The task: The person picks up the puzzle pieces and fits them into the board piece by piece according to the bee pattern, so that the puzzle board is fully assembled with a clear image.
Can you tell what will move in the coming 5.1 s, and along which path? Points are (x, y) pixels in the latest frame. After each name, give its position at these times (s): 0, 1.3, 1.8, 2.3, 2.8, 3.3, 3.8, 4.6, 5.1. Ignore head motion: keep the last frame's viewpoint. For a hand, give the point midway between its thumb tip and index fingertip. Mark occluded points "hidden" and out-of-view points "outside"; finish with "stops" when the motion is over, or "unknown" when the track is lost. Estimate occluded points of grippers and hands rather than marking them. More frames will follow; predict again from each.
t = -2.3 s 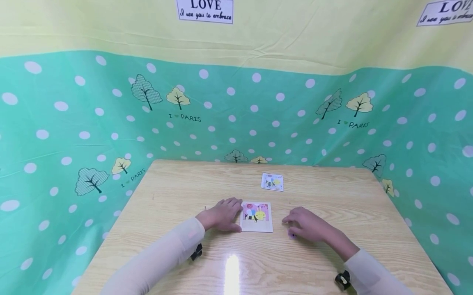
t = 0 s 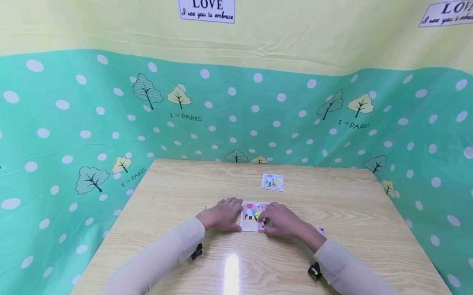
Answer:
pink puzzle piece with bee tail: (262, 225) (247, 224) stops
pink puzzle piece with bee stripes: hidden (305, 233) (305, 233) (305, 233) (305, 233) (305, 233) (305, 233) (305, 235) (293, 228)
right hand: (259, 228) (243, 226) (246, 226) (259, 225) (275, 222) (290, 222) (301, 230) (305, 236) (292, 230)

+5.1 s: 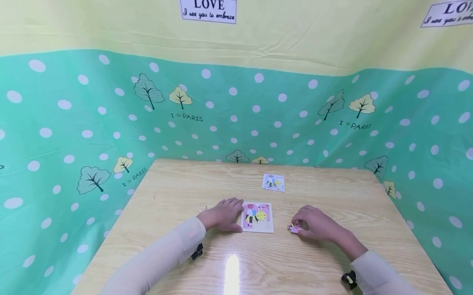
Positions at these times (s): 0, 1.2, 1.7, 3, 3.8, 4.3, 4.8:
pink puzzle piece with bee stripes: (294, 229) (260, 225) stops
right hand: (293, 230) (257, 228) (254, 225) (256, 228) (253, 227) (256, 225) (276, 222)

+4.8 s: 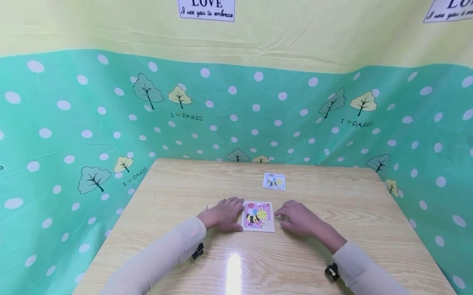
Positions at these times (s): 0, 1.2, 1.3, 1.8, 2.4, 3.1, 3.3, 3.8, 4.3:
pink puzzle piece with orange spot: hidden (322, 233) (323, 233) (320, 233) (304, 227) (278, 224) (271, 224) (267, 223) (265, 223)
right hand: (276, 222) (321, 234) (321, 235) (316, 235) (301, 228) (275, 227) (269, 227) (264, 224) (262, 224)

